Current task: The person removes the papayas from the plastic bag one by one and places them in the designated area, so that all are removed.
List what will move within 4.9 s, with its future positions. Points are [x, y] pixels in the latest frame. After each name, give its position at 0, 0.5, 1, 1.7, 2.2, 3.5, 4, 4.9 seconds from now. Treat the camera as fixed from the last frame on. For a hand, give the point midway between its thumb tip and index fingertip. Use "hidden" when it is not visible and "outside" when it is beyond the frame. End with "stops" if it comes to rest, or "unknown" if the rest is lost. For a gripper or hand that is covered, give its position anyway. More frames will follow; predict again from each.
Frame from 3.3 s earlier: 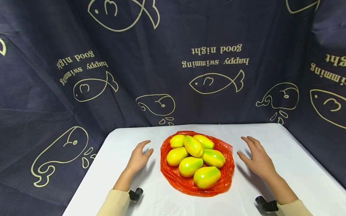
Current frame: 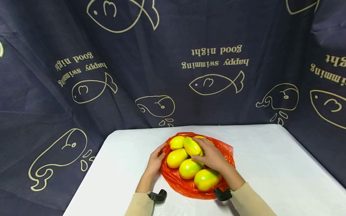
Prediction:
yellow-green papaya: [193, 147] [193, 147] [194, 145] [206, 141] [220, 141] [240, 141] [243, 144] [242, 143]
right hand: [193, 148] [193, 147] [196, 145] [209, 142] [222, 142] [243, 142] stops

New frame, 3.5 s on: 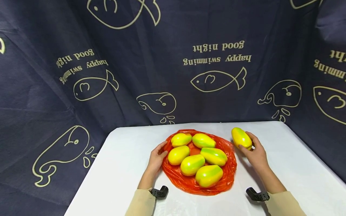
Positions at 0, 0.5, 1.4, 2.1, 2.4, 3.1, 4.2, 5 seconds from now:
right hand: [245, 139] [247, 141] [247, 141] [248, 141] [246, 139] [231, 141] [218, 151] [217, 154]

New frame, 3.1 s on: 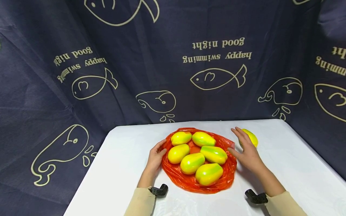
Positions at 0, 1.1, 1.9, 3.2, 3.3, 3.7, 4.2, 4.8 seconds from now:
yellow-green papaya: [214, 155] [214, 155] [214, 154] [229, 139] [231, 138] [238, 135] [251, 134] [264, 132]
right hand: [231, 140] [218, 150] [217, 153] [234, 139] [236, 138] [243, 136] [257, 134] [271, 132]

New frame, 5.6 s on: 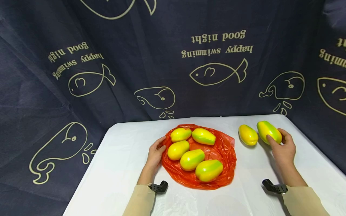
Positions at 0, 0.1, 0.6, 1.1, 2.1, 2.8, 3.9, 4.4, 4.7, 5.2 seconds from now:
right hand: [276, 132] [276, 133] [275, 135] [274, 135] [274, 135] [271, 133] [248, 134] [236, 138] [230, 144] [222, 151]

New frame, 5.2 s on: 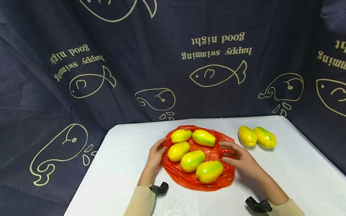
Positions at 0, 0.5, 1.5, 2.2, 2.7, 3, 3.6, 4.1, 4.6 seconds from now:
yellow-green papaya: [209, 172] [209, 172] [210, 173] [210, 172] [210, 171] [212, 169] [216, 158] [224, 148] [234, 140]
right hand: [222, 152] [215, 159] [211, 168] [211, 168] [212, 166] [215, 164] [219, 155] [229, 146] [239, 138]

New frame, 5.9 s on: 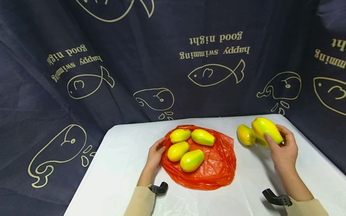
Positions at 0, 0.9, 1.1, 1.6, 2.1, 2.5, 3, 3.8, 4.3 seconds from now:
yellow-green papaya: [267, 131] [284, 130] [286, 131] [287, 136] [286, 138] [285, 140] [284, 140] [288, 139] [297, 142]
right hand: [274, 130] [292, 128] [293, 130] [294, 133] [293, 135] [292, 137] [291, 138] [288, 133] [271, 129]

